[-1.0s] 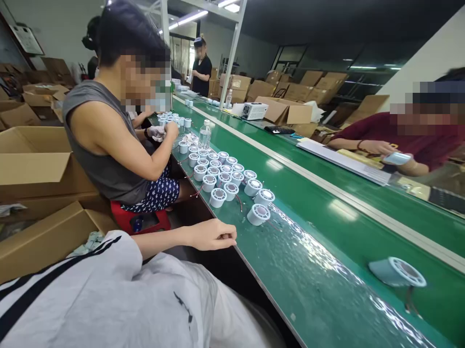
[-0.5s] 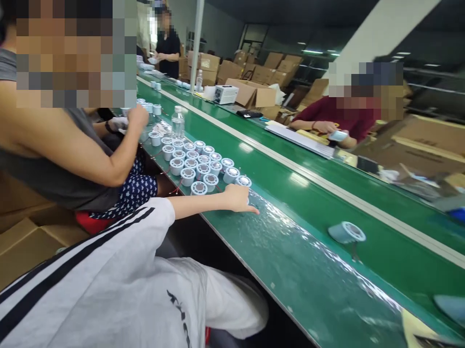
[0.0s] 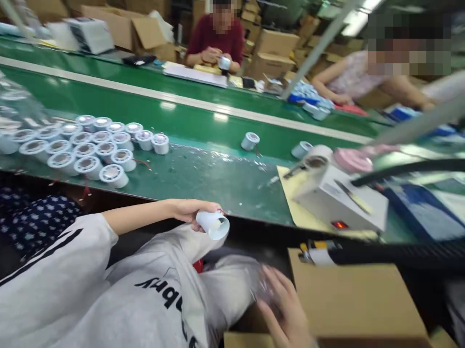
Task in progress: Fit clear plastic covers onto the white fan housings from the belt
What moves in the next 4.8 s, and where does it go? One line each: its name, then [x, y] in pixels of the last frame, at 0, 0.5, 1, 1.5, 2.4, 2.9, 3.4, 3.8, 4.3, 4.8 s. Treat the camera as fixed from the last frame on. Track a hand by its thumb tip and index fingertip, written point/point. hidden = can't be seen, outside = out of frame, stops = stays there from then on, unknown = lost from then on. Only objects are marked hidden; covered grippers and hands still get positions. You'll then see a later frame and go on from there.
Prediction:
white fan housing with wires: [213, 224] [231, 250] [238, 258] [239, 258] [296, 264] [284, 275] [266, 278] [260, 274] [231, 254] [233, 238]
clear plastic cover: [263, 285] [242, 265] [252, 268] [243, 266] [289, 271] [287, 295] hidden hidden hidden hidden
left hand: [222, 208]/[218, 218] [231, 253]/[234, 253] [224, 275]/[246, 257] [225, 273]/[247, 246] [304, 267]/[300, 252] [270, 268]/[270, 251] [274, 258]/[265, 270] [261, 259]/[253, 258] [230, 244]/[223, 242] [231, 221]/[234, 231]
right hand: [252, 285]/[252, 261] [228, 268]/[229, 263] [251, 261]/[249, 276] [233, 277]/[243, 260] [286, 272]/[292, 267] [287, 307]/[301, 300] outside outside [288, 303]/[292, 301] outside

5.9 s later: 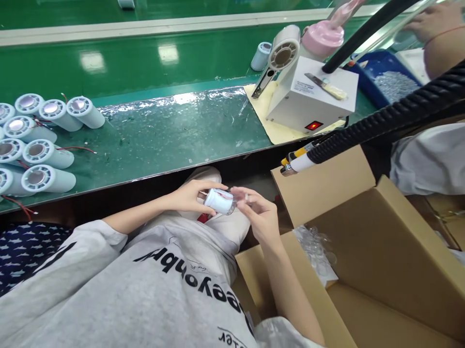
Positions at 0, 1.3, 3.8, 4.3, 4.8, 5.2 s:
white fan housing with wires: [219, 201] [222, 212] [196, 67] stops
white fan housing with wires: [47, 180] [47, 180] [47, 180] [58, 183] [158, 192] [201, 204]
clear plastic cover: [239, 201] [233, 215] [196, 70] stops
clear plastic cover: hidden hidden hidden hidden [262, 225] [225, 204]
left hand: [218, 217]/[229, 191] [213, 228]/[234, 200] [123, 97]/[114, 89] [76, 182]/[50, 186] [154, 173]/[169, 185] [212, 204]/[212, 201]

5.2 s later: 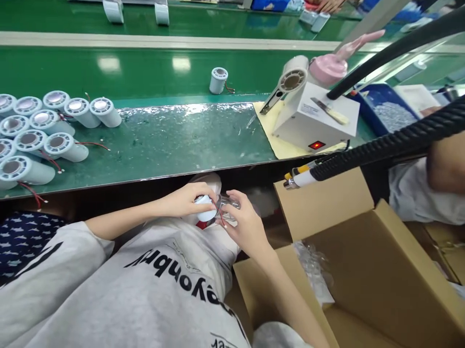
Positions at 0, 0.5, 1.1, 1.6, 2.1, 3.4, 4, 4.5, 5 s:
white fan housing with wires: [206, 208] [218, 208] [220, 213] [221, 215] [247, 196] hidden [231, 207] [225, 206] [229, 212]
clear plastic cover: [228, 210] [234, 210] [233, 217] [232, 218] [251, 205] outside hidden hidden hidden
clear plastic cover: hidden hidden hidden hidden hidden hidden hidden [311, 244] [249, 215]
left hand: [216, 208]/[217, 206] [215, 223]/[229, 200] [214, 229]/[233, 200] [213, 232]/[233, 203] [247, 201]/[253, 181] unknown
right hand: [218, 213]/[217, 213] [235, 202]/[231, 218] [226, 229]/[230, 208] [231, 222]/[231, 207] [261, 207]/[254, 200] outside unknown

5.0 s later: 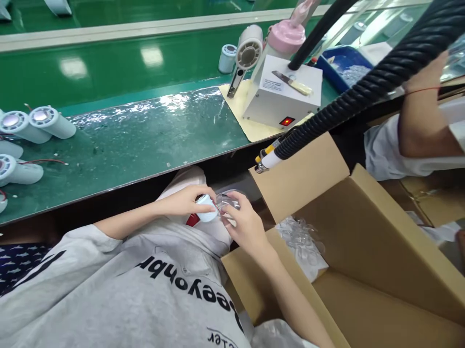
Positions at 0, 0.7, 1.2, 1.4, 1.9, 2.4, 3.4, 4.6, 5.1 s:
white fan housing with wires: [206, 208] [211, 205] [207, 210] [207, 212] [206, 214] [207, 215] [210, 218] [202, 57] [202, 57]
white fan housing with wires: hidden [42, 149] [42, 149] [42, 149] [42, 149] [42, 149] [42, 149] [42, 149] [46, 161]
clear plastic cover: [228, 206] [222, 209] [220, 215] [221, 218] [218, 217] [216, 217] [214, 220] [202, 60] [202, 60]
left hand: [217, 212]/[217, 206] [209, 218]/[218, 191] [203, 226]/[218, 196] [201, 232]/[220, 199] [199, 235]/[218, 202] [199, 235]/[219, 202] [197, 231]/[218, 197] [153, 93]/[147, 79] [68, 159]/[55, 150]
right hand: [223, 214]/[216, 213] [214, 219]/[215, 204] [213, 227]/[216, 209] [214, 227]/[218, 208] [217, 221]/[218, 206] [224, 204]/[215, 214] [215, 231]/[212, 207] unknown

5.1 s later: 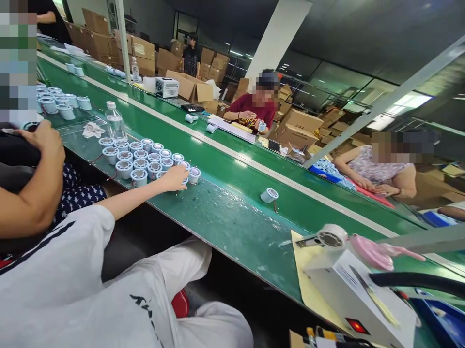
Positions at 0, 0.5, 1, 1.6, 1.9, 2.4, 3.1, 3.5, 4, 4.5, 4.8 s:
white fan housing with wires: [179, 181] [208, 220] [238, 295] [234, 309] [237, 309] [243, 311] [273, 324] [247, 323] [239, 330] [234, 330] [231, 330]
clear plastic cover: hidden hidden [236, 331] [232, 334] [231, 339] [238, 340] [263, 342] [237, 343] outside outside outside
left hand: [186, 188]/[186, 180] [215, 204]/[213, 224] [240, 313]/[245, 299] [217, 323]/[243, 310] [226, 322]/[248, 304] [231, 321]/[255, 303] [272, 332]/[280, 315] [237, 335]/[267, 324] [222, 335]/[267, 336] [221, 337]/[266, 338] [222, 339]/[262, 339]

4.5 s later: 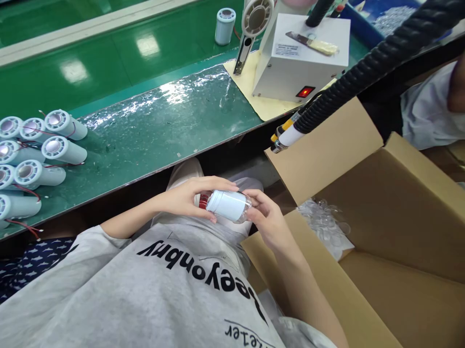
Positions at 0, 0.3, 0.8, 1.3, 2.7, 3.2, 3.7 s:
white fan housing with wires: [227, 205] [226, 206] [227, 205] [230, 206] [168, 50] stops
white fan housing with wires: hidden hidden [76, 175] [76, 175] hidden [50, 173] [130, 171]
clear plastic cover: [239, 208] [237, 209] [237, 207] [235, 207] [169, 54] stops
right hand: [244, 207]/[239, 197] [247, 196]/[235, 202] [249, 187]/[222, 214] [233, 221]/[234, 195] unknown

